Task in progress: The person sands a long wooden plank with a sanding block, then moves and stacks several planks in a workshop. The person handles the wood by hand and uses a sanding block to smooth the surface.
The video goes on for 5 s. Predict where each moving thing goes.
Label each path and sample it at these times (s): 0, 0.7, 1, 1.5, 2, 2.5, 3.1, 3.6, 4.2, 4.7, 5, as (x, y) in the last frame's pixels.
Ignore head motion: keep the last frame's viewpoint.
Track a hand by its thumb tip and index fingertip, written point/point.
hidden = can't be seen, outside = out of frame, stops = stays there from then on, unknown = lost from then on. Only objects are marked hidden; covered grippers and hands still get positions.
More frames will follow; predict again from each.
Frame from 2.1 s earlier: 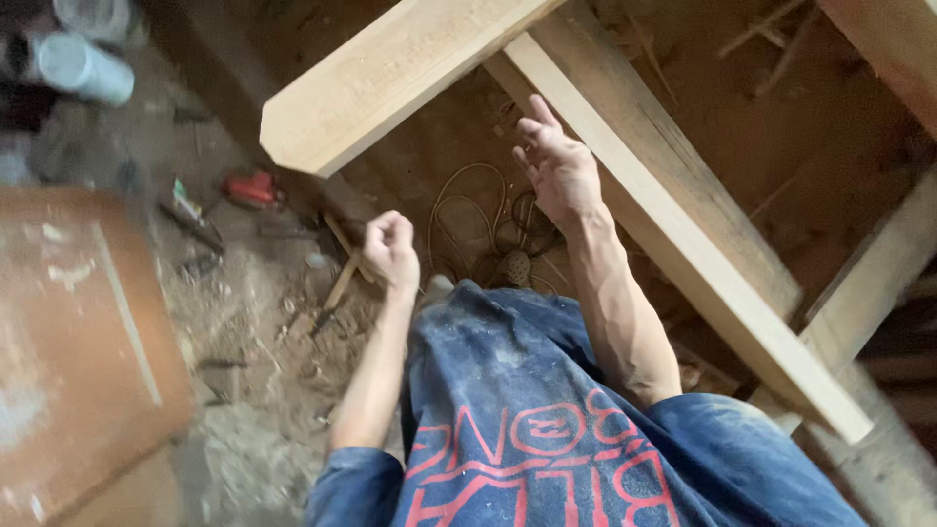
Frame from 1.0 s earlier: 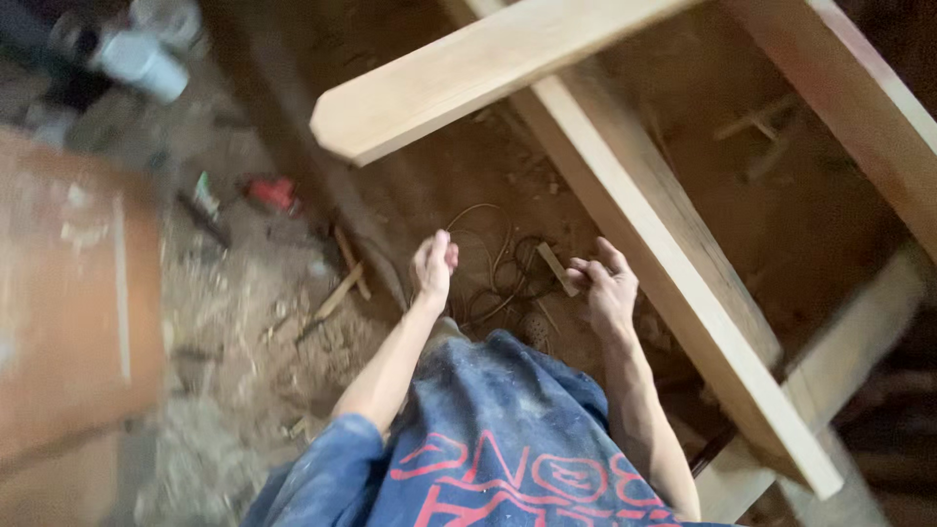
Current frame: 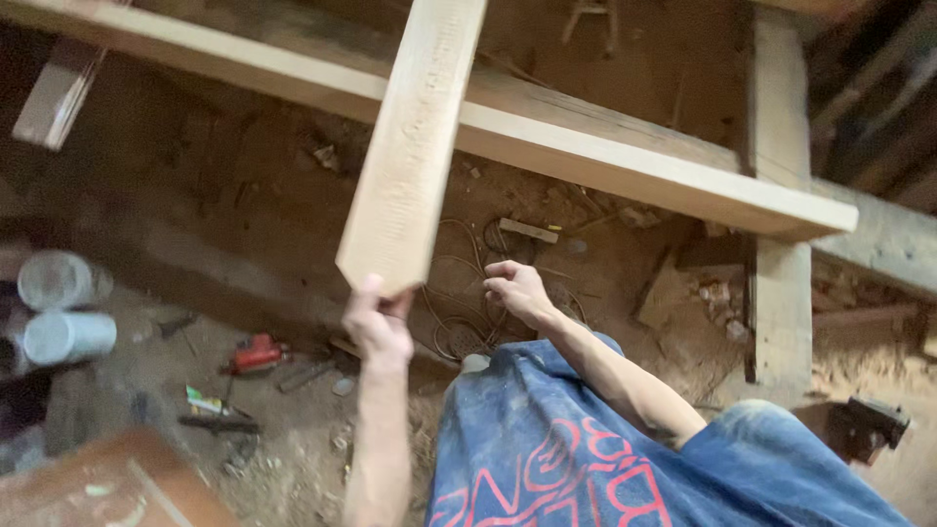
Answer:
wide pale plank with chamfered ends: (422, 110) (645, 144) (712, 129) (743, 84) (789, 147) stops
left hand: (371, 282)/(368, 265) (652, 248)/(635, 240) (737, 218)/(712, 218) (757, 215)/(736, 221) (719, 326)/(727, 346) (797, 411)/(797, 429) outside outside outside outside outside
right hand: (488, 281)/(487, 271) (654, 278)/(647, 269) (715, 283)/(703, 276) (746, 301)/(734, 291) (839, 334)/(825, 321) (936, 431)/(917, 419) outside outside outside outside outside

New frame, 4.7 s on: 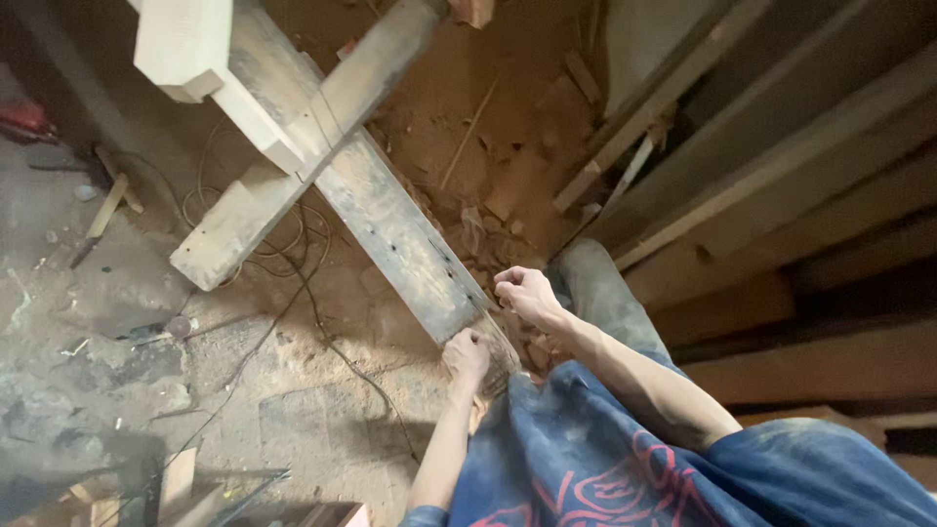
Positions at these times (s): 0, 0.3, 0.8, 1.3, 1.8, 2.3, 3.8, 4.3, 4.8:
wide pale plank with chamfered ends: (184, 41) (184, 41) (184, 41) (184, 41) (184, 41) outside outside outside outside
long plank with red paint patches: (471, 12) (471, 12) (471, 12) outside outside outside outside stops
long narrow pale plank: (256, 124) (256, 124) (256, 124) (256, 124) (256, 124) (256, 124) (256, 124) (256, 124) outside
left hand: (485, 332)/(480, 334) (499, 254)/(493, 267) (536, 67)/(527, 91) outside outside outside outside (400, 2)/outside outside
right hand: (500, 287)/(498, 283) (497, 183)/(496, 179) outside outside outside outside outside outside outside

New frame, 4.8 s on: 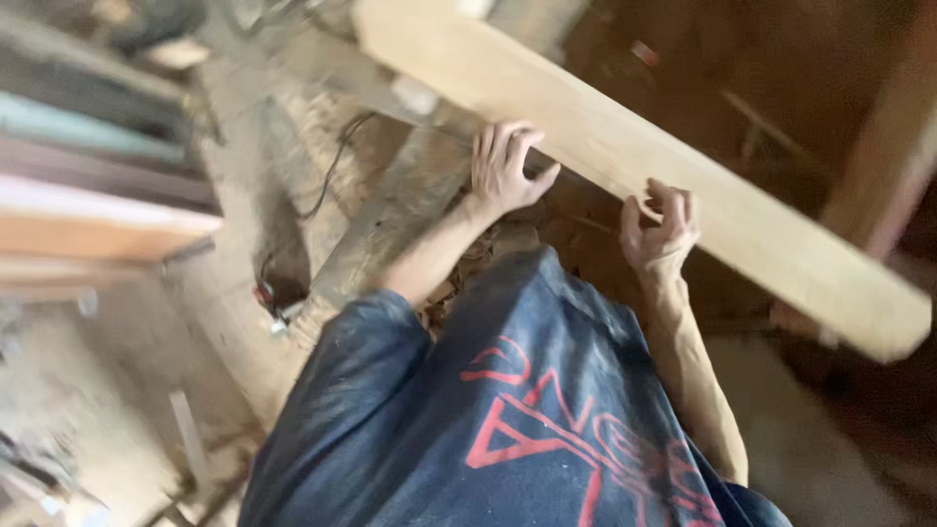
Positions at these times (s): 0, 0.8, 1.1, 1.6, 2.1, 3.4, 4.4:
wide pale plank with chamfered ends: (637, 161) (584, 213) (505, 193) (443, 161) (490, 131) (438, 154) (445, 131)
long plank with red paint patches: (886, 161) (886, 161) (886, 161) (886, 161) outside outside outside
long narrow pale plank: (233, 52) outside (321, 12) outside stops
left hand: (550, 166)/(533, 126) (408, 90)/(382, 77) (310, 177)/(281, 172) (360, 246)/(334, 245) (522, 164)/(540, 77) (522, 164)/(533, 85) (368, 278)/(371, 279)
right hand: (629, 193)/(646, 177) (494, 181)/(506, 86) (393, 215)/(371, 135) (418, 169)/(421, 139) (621, 122)/(674, 112) (624, 119)/(683, 106) (409, 267)/(411, 246)

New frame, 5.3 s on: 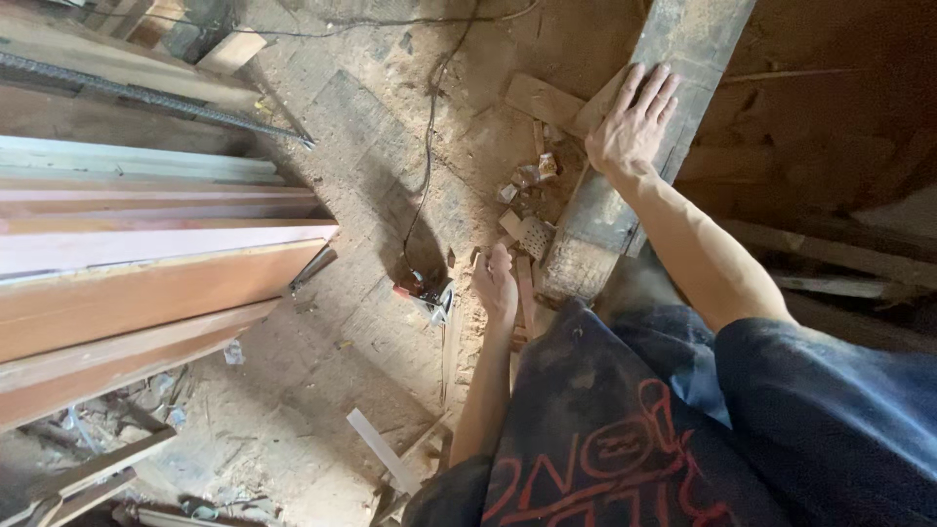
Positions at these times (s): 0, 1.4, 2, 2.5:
left hand: (497, 249)/(495, 253) (477, 223)/(475, 225) (360, 82)/(363, 84) outside/(366, 5)
right hand: (602, 114)/(646, 61) (603, 118)/(633, 83) (592, 126)/(627, 88) (555, 87)/(584, 85)

